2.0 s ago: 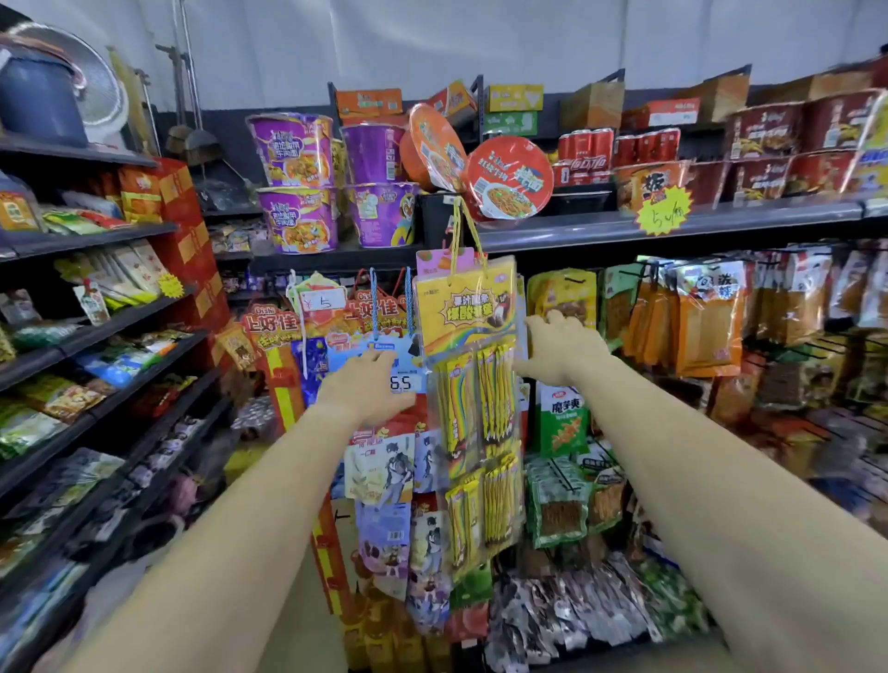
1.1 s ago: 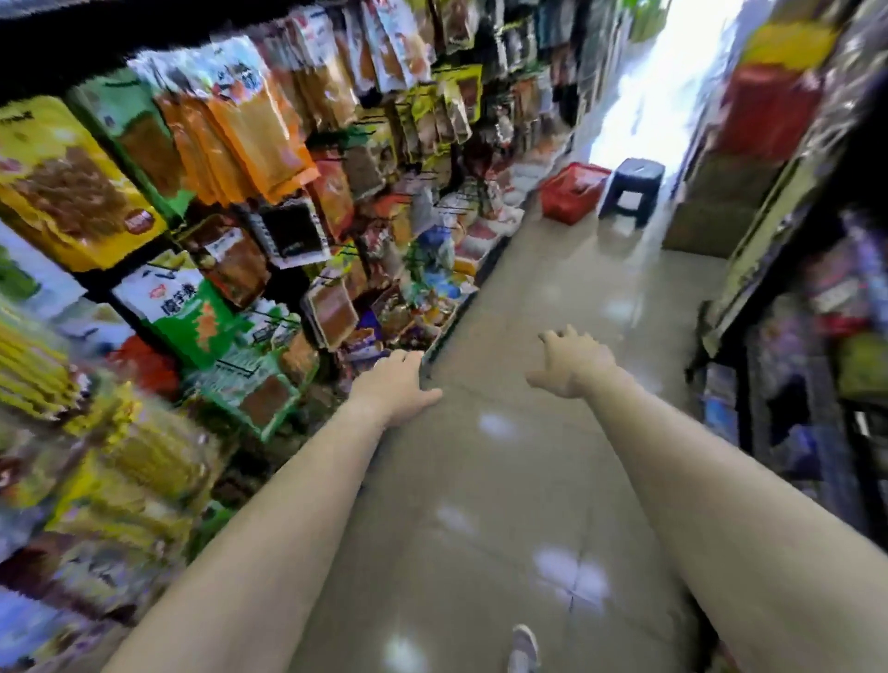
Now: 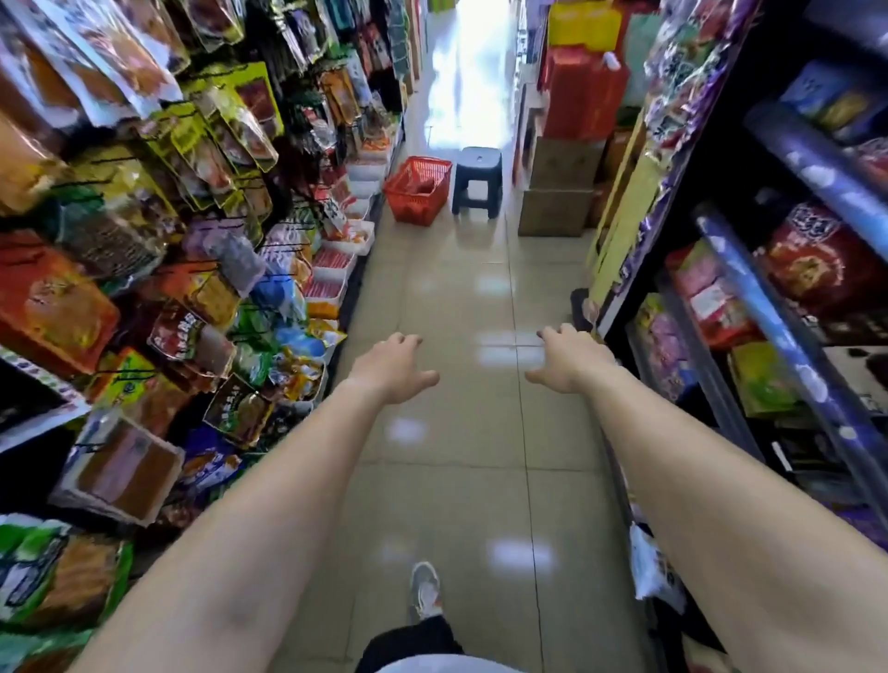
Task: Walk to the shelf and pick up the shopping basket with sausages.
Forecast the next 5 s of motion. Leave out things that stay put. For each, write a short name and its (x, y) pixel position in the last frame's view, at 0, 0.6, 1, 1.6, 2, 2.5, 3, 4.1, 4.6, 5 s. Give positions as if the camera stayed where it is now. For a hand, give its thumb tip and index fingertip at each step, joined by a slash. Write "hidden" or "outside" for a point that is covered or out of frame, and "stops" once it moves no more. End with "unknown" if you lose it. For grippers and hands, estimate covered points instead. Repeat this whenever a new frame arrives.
left hand: (437, 373)/(416, 337) (420, 221)/(410, 206) (440, 154)/(427, 145) (428, 92)/(420, 90) (444, 72)/(436, 74) (451, 48)/(442, 51) (433, 27)/(427, 30) (398, 96)/(389, 104) (411, 161)/(407, 168) (415, 168)/(408, 176)
right hand: (525, 373)/(541, 339) (480, 228)/(496, 211) (493, 153)/(506, 143) (471, 91)/(480, 84) (480, 77)/(489, 73) (486, 48)/(493, 47) (465, 19)/(469, 17) (399, 89)/(391, 93) (414, 152)/(408, 157) (424, 167)/(416, 173)

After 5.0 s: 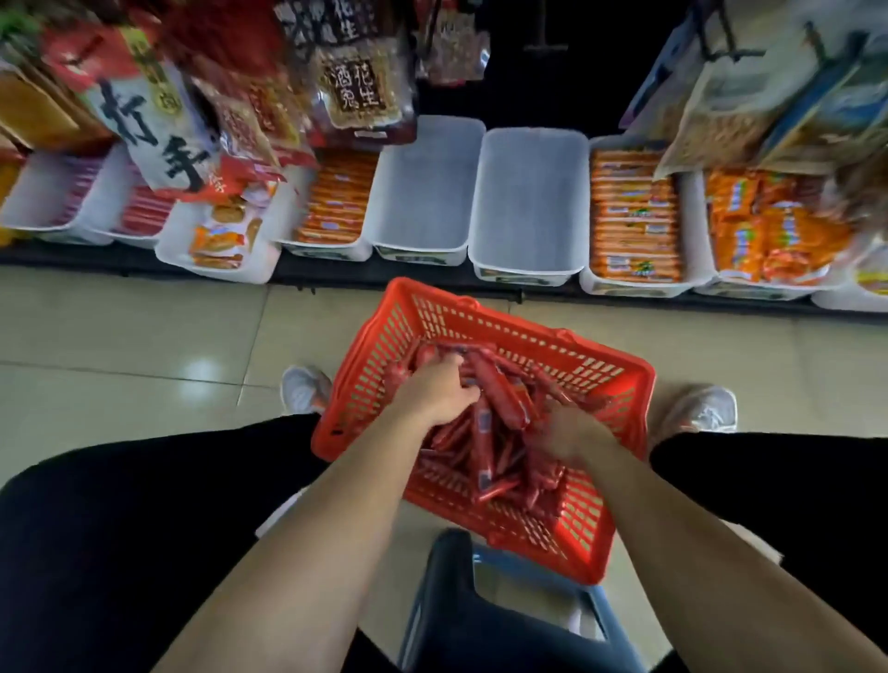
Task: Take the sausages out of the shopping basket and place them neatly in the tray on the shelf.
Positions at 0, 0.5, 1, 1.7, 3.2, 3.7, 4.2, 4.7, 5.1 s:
thick red sausage: (497, 389) (500, 388) (456, 387) (378, 268) (413, 212) stops
thick red sausage: hidden (526, 400) (528, 401) (474, 267) (451, 205) stops
thick red sausage: (397, 382) (397, 382) (397, 382) (397, 382) (394, 386) (401, 394) (419, 390) (407, 351) (390, 249)
thick red sausage: (481, 444) (481, 444) (481, 444) (481, 444) (481, 444) (467, 431) (488, 411) (489, 376) (469, 261)
left hand: (478, 386)/(458, 360) (522, 384)/(475, 377) (467, 402)/(444, 377) (388, 299)/(367, 264) (423, 388)/(403, 378) (420, 410)/(392, 399) (429, 401)/(410, 381) (418, 362)/(402, 341) (399, 277)/(377, 250)
right hand: (519, 426)/(537, 392) (519, 450)/(548, 430) (525, 409)/(533, 423) (457, 292)/(476, 282) (490, 387)/(492, 372) (456, 445)/(476, 425) (473, 404)/(487, 393) (472, 381)/(484, 371) (456, 278)/(470, 249)

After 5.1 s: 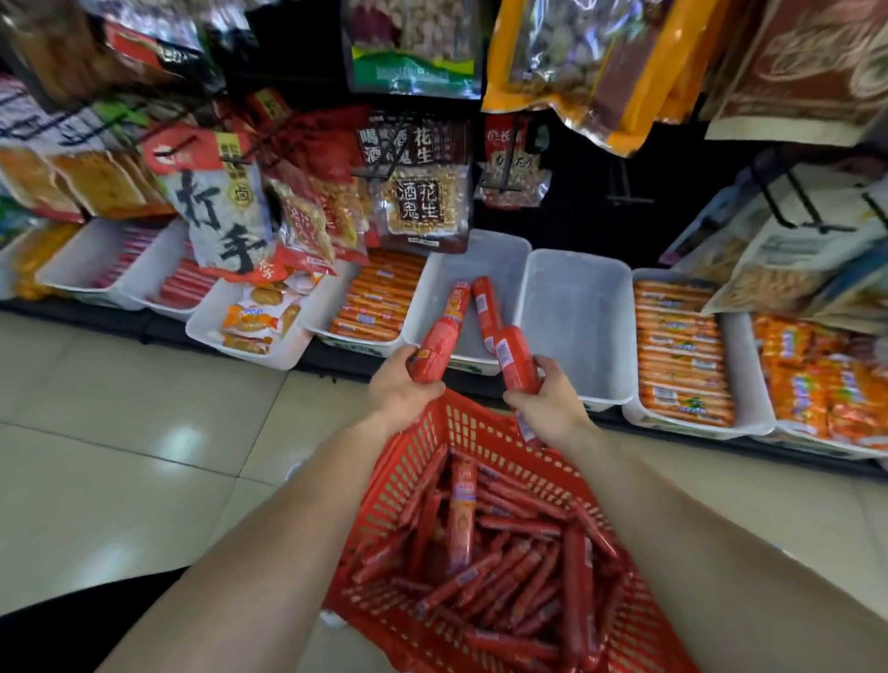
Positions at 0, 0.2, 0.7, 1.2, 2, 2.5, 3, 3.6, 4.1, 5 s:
thick red sausage: (433, 352) (429, 309) (437, 307) (438, 312) (438, 312) (438, 312) (438, 312) (438, 312) (438, 312) hidden
thick red sausage: (519, 377) (501, 341) (476, 317) (476, 317) (476, 317) (476, 317) (476, 317) (476, 317) (476, 317) hidden
thick red sausage: (461, 516) (461, 516) (461, 516) (461, 516) (464, 493) (465, 490) (418, 390) (445, 301) (454, 331) (454, 331)
thick red sausage: (577, 590) (577, 590) (577, 590) (577, 590) (575, 567) (541, 552) (513, 400) (495, 306) (498, 345) (498, 345)
left hand: (444, 388)/(421, 354) (445, 340)/(426, 315) (443, 337)/(430, 317) (466, 484)/(450, 459) (480, 533)/(449, 498) (470, 523)/(452, 494) (430, 433)/(408, 407) (446, 314)/(433, 297) (467, 476)/(456, 454) (489, 530)/(488, 463)
right hand: (507, 398)/(524, 367) (488, 352)/(507, 326) (493, 355)/(496, 336) (578, 478)/(575, 449) (554, 596)/(594, 545) (532, 580)/(548, 549) (497, 440)/(520, 402) (497, 321)/(509, 305) (569, 458)/(562, 436) (532, 591)/(560, 513)

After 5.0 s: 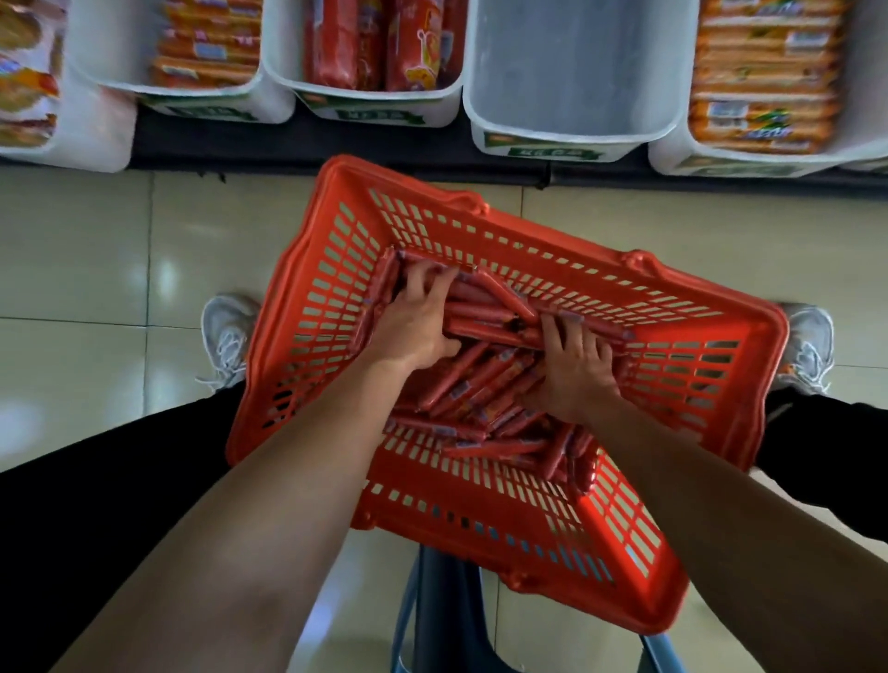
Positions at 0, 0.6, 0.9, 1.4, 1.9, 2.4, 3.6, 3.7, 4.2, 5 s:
bunch of thin red sausages: hidden (466, 354) (466, 354) (434, 353) (437, 358) (443, 350) (446, 361) (437, 355) (423, 343) (392, 340)
bunch of thin red sausages: hidden hidden hidden hidden hidden hidden (522, 355) (512, 353) (531, 354) (467, 341)
left hand: (460, 347)/(452, 267) (465, 393)/(451, 346) (479, 398)/(456, 333) (431, 375)/(422, 337) (447, 379)/(420, 355) (465, 373)/(421, 335) (468, 389)/(442, 359) (457, 385)/(434, 353) (447, 370)/(421, 336) (418, 357)/(395, 323)
right hand: (515, 402)/(549, 313) (495, 414)/(514, 333) (523, 423)/(527, 352) (511, 400)/(510, 335) (502, 395)/(509, 312) (505, 401)/(507, 331) (505, 378)/(518, 342) (503, 363)/(515, 345) (540, 389)/(554, 336) (487, 370)/(475, 327)

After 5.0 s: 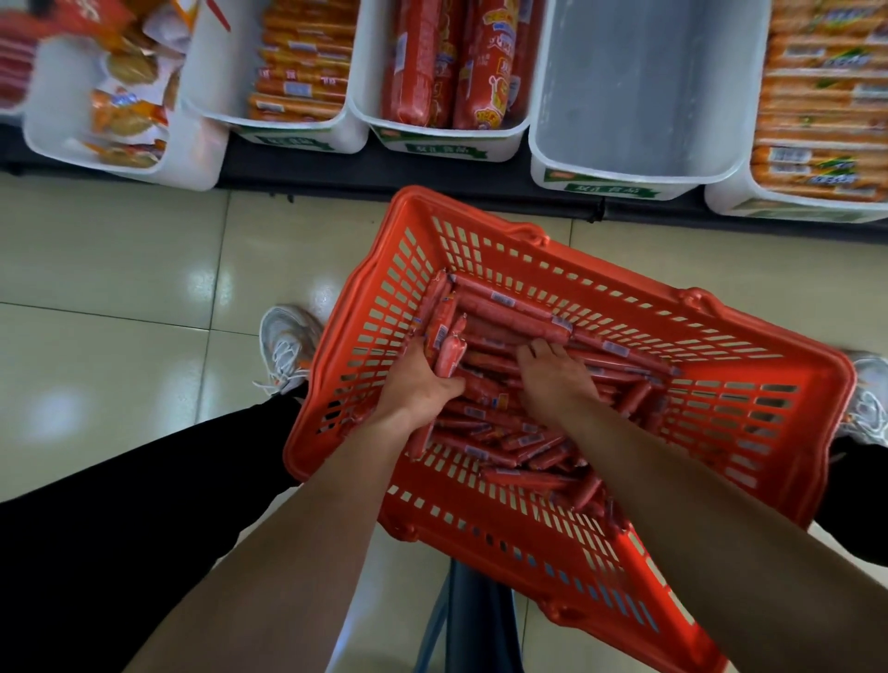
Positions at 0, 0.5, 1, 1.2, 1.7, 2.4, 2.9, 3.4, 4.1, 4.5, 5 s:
bunch of thin red sausages: (440, 358) (444, 354) (445, 308) (452, 243) (432, 77) (505, 29) (656, 50) (604, 134) (602, 134) (608, 136) (617, 136)
bunch of thin red sausages: (511, 365) (525, 366) (630, 335) (708, 242) outside (603, 159) (625, 160) stops
left hand: (465, 377)/(444, 342) (472, 380)/(449, 343) (479, 362)/(454, 310) (495, 303)/(460, 246) (477, 87)/(443, 42) (553, 38)/outside (710, 69)/(688, 10) (636, 133)/(640, 97) (658, 115)/(661, 60) (629, 119)/(632, 82) (648, 112)/(660, 59)
right hand: (529, 394)/(519, 351) (532, 414)/(535, 368) (597, 399)/(613, 328) (654, 317)/(685, 243) (588, 71)/outside (627, 147)/(606, 139) (755, 132)/(744, 127) (701, 137)/(745, 74) (698, 139)/(732, 87) (692, 141)/(726, 99) (692, 140)/(720, 108)

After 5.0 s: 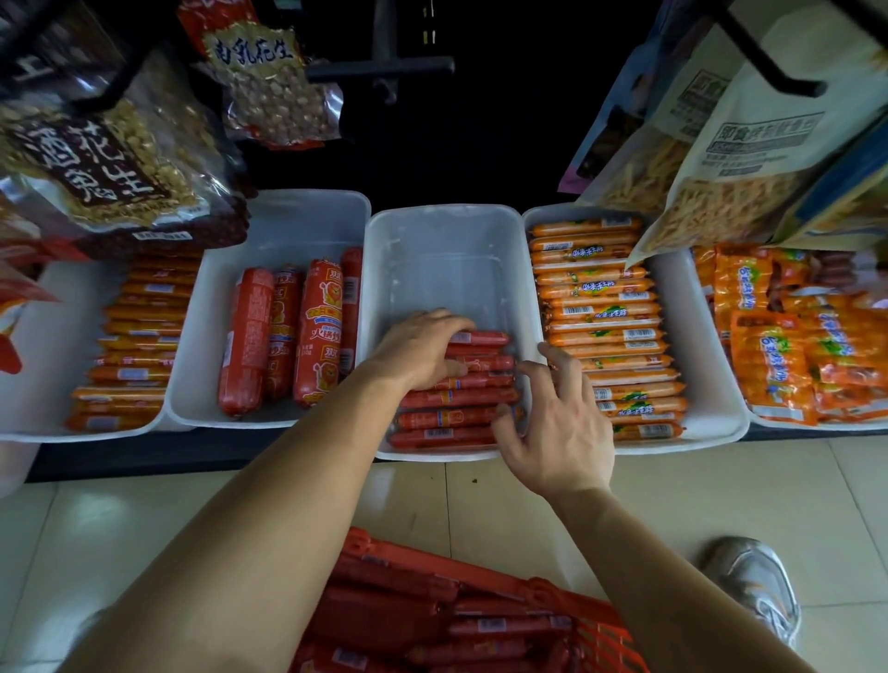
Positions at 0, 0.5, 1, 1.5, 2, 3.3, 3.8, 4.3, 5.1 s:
bunch of thin red sausages: hidden hidden hidden outside outside outside (354, 648) (312, 664) outside
left hand: (472, 364)/(473, 319) (448, 404)/(448, 365) outside/(345, 669) outside/(372, 658) outside outside outside/(331, 640) outside/(315, 672) outside
right hand: (503, 407)/(521, 372) (509, 420)/(533, 366) outside/(508, 641) outside/(430, 671) outside/(456, 669) outside/(493, 646) outside/(459, 672) outside outside

